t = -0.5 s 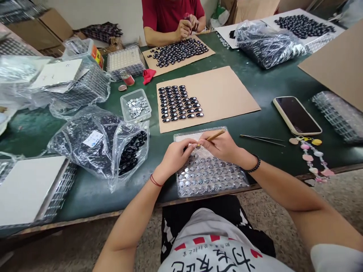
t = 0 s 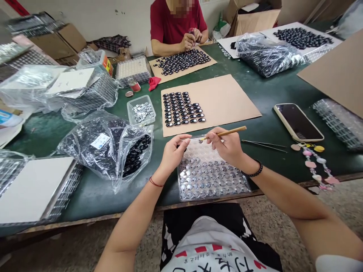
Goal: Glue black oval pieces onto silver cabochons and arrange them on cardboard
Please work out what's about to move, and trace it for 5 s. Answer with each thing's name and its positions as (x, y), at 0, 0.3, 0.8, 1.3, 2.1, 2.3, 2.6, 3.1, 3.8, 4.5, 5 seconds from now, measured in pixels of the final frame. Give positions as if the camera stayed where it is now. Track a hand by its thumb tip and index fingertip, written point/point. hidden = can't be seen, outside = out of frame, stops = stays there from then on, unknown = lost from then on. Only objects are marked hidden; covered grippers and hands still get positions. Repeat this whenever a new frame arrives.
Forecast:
wooden pick-up stick: (225, 133) (228, 132) (238, 126) (223, 141) (220, 147) (219, 149) (219, 152) (204, 132) (202, 101) (206, 86) (197, 134)
black oval piece: hidden (188, 147) (159, 128) (192, 147) (194, 146) (195, 148) (194, 148) (194, 143) (197, 111) hidden hidden
silver cabochon: (200, 141) (197, 142) (206, 134) (198, 144) (198, 146) (198, 148) (196, 148) (195, 143) (197, 111) hidden hidden
left hand: (191, 140)/(192, 140) (199, 147)/(200, 143) (166, 121)/(162, 119) (204, 151)/(199, 147) (204, 150)/(203, 144) (204, 150)/(202, 144) (203, 148)/(203, 144) (201, 146)/(203, 142) (154, 130)/(152, 131) (165, 127)/(166, 125) (170, 129)/(169, 127)
right hand: (210, 134)/(208, 141) (217, 132)/(209, 138) (228, 124)/(219, 130) (209, 142)/(205, 146) (206, 148)/(203, 151) (205, 148)/(202, 151) (204, 151)/(201, 153) (201, 138)/(202, 140) (198, 114)/(197, 112) (198, 86)/(194, 101) (185, 142)/(186, 145)

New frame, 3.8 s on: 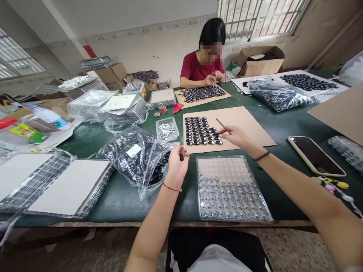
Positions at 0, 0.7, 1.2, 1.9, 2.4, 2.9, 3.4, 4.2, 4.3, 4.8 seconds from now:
wooden pick-up stick: (223, 126) (229, 116) (222, 153) (232, 160) (232, 161) (229, 161) (232, 161) (243, 149) (238, 152) (248, 148)
black oval piece: (181, 156) hidden hidden (208, 161) (208, 161) (209, 161) (207, 163) (205, 159) (205, 161) (187, 145)
silver cabochon: hidden hidden hidden hidden hidden hidden (218, 161) (218, 154) (218, 155) (223, 152)
left hand: (184, 145)/(182, 146) (193, 144)/(193, 142) (198, 146)/(196, 144) (218, 160)/(217, 161) (217, 159)/(215, 165) (217, 161)/(216, 164) (216, 161)/(214, 165) (216, 156)/(215, 156) (219, 158)/(218, 155) (197, 140)/(195, 138)
right hand: (219, 136)/(218, 135) (222, 115)/(216, 126) (212, 158)/(211, 162) (223, 162)/(219, 163) (223, 163)/(220, 164) (222, 163)/(219, 163) (223, 161)/(221, 163) (235, 149)/(230, 153) (233, 150)/(230, 154) (242, 144)/(236, 148)

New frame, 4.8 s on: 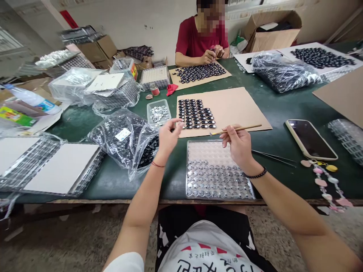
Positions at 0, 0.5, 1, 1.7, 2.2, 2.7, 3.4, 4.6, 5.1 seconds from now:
wooden pick-up stick: (237, 130) (234, 131) (224, 146) (223, 148) (222, 147) (219, 148) (210, 137) (197, 92) (198, 97)
black oval piece: (173, 128) (177, 129) (199, 145) (200, 145) (199, 144) (199, 145) (202, 145) hidden hidden
silver cabochon: (210, 134) (208, 137) (205, 144) (203, 145) (203, 144) (202, 146) (202, 145) hidden hidden
left hand: (184, 123)/(183, 120) (189, 126)/(185, 131) (207, 150)/(206, 144) (208, 149)/(207, 144) (208, 148)/(207, 143) (207, 148)/(206, 145) (206, 149)/(201, 144) (207, 154)/(210, 153) (206, 154)/(210, 153)
right hand: (230, 126)/(224, 130) (226, 130)/(221, 134) (212, 146)/(210, 149) (210, 148)/(207, 149) (211, 147)/(207, 149) (209, 148)/(208, 150) (206, 145)/(203, 144) (198, 98)/(197, 99) (199, 102)/(199, 103)

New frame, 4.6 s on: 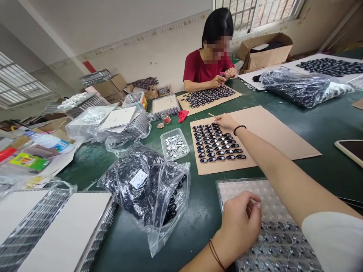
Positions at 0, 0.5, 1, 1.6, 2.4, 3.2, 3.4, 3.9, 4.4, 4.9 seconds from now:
wooden pick-up stick: (214, 116) (217, 122) (220, 131) (218, 126) (216, 124) (232, 107) (245, 179) (284, 200) (290, 191) (310, 200)
left hand: (258, 207)/(262, 204) (259, 209)/(262, 205) (259, 209)/(263, 206) (257, 209)/(261, 203) (254, 205)/(258, 201) (218, 172)/(218, 171) (218, 172)/(218, 170) (263, 201)/(260, 208) (256, 194)/(254, 205) (265, 198)/(256, 184)
right hand: (215, 122)/(215, 123) (219, 127)/(219, 128) (221, 135)/(220, 136) (220, 129)/(219, 130) (217, 126)/(216, 127) (226, 113)/(220, 122) (236, 178)/(239, 189) (275, 205)/(268, 211) (275, 196)/(268, 201) (285, 200)/(276, 202)

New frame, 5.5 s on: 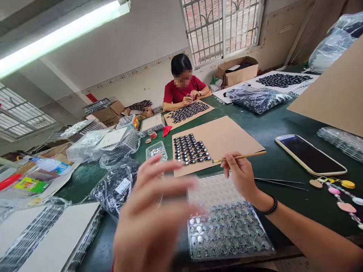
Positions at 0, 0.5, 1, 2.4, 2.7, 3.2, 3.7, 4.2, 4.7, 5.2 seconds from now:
wooden pick-up stick: (239, 156) (233, 163) (237, 168) (227, 183) (230, 174) (232, 169) (228, 181) (221, 179) (219, 180) (219, 169)
black oval piece: hidden hidden hidden (159, 188) (187, 180) (198, 187) (202, 184) (204, 184) (203, 181) (205, 184)
silver cabochon: (213, 161) (207, 168) (209, 171) (203, 189) (205, 180) (207, 174) (205, 182) (206, 183) (204, 181) (205, 184)
right hand: (228, 157)/(224, 161) (222, 164)/(220, 167) (222, 168)/(220, 171) (213, 185)/(213, 190) (216, 177)/(215, 181) (218, 170)/(217, 175) (215, 181)/(212, 186) (211, 181)/(210, 186) (209, 183)/(209, 187) (213, 166)/(217, 177)

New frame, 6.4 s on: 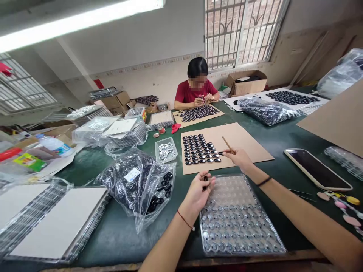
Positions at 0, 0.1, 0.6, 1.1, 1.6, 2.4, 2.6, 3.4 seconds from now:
wooden pick-up stick: (228, 145) (216, 135) (206, 136) (220, 170) (227, 175) (229, 171) (232, 168) (233, 176)
black oval piece: (205, 179) (208, 179) (196, 169) (188, 168) (206, 177) (205, 177) (207, 177) (214, 180)
silver cabochon: hidden hidden hidden hidden (217, 184) (217, 177) (218, 172) (220, 180)
left hand: (210, 182)/(207, 173) (212, 185)/(210, 173) (199, 169)/(198, 164) (191, 166)/(191, 163) (212, 172)/(214, 176) (211, 172)/(211, 177) (205, 169)/(205, 171) (222, 185)/(220, 179)
right hand: (221, 152)/(221, 152) (214, 144)/(214, 143) (209, 140)/(209, 142) (213, 170)/(214, 179) (220, 179)/(220, 184) (224, 172)/(221, 175) (226, 168)/(224, 173) (225, 177)/(223, 181)

